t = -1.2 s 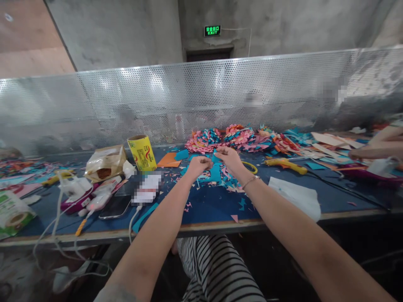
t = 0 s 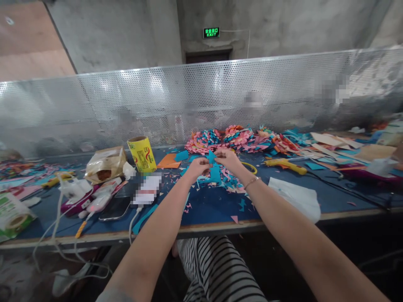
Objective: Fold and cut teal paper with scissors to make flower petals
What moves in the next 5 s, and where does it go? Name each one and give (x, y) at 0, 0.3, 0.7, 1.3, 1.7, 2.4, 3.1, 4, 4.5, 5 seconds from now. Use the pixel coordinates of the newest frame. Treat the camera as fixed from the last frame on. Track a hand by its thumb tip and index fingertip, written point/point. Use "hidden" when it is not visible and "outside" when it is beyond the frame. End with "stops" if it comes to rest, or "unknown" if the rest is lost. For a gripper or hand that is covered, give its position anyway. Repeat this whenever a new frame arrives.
left hand: (217, 166)/(209, 165) (216, 168)/(208, 167) (211, 158)/(208, 160) (211, 157)/(207, 159) (209, 158)/(205, 159) (206, 156)/(202, 157) (210, 157)/(210, 159) (208, 163)/(208, 158) (206, 163)/(206, 157) (206, 157)/(206, 158)
right hand: (214, 160)/(214, 155) (214, 159)/(213, 156) (213, 163)/(211, 160) (208, 163)/(210, 162) (207, 164)/(211, 162) (209, 165)/(211, 162) (208, 162)/(216, 162) (214, 160)/(212, 157) stops

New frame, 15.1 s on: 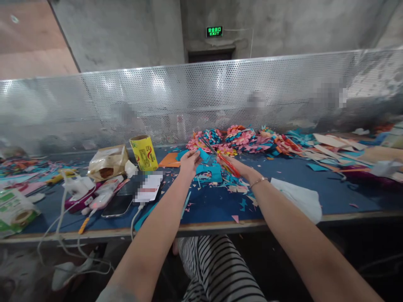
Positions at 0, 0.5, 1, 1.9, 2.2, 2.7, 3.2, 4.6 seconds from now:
small teal paper piece: (204, 155) (205, 155) (204, 155) (203, 157) (208, 159) (212, 157) (210, 158) (214, 154)
scissors with yellow and red handles: (224, 161) hidden hidden (233, 171) (247, 168) stops
left hand: (202, 150)/(197, 152) (202, 149)/(197, 153) (201, 149)/(196, 152) (203, 154)/(200, 151) (208, 157)/(203, 153) (213, 157)/(210, 158) (210, 162)/(208, 158) (213, 154)/(210, 151)

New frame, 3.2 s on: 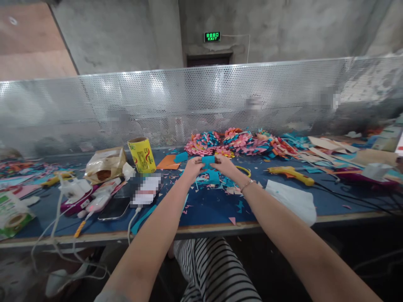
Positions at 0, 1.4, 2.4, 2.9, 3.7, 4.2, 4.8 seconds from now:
left hand: (209, 165)/(207, 161) (211, 157)/(208, 154) (212, 157)/(209, 156) (208, 155)/(206, 156) (210, 157)/(208, 156) (211, 160)/(209, 158) (209, 161)/(210, 159)
right hand: (210, 165)/(210, 163) (215, 157)/(212, 156) (216, 160)/(212, 155) (212, 159)/(210, 154) (213, 155)/(211, 157) stops

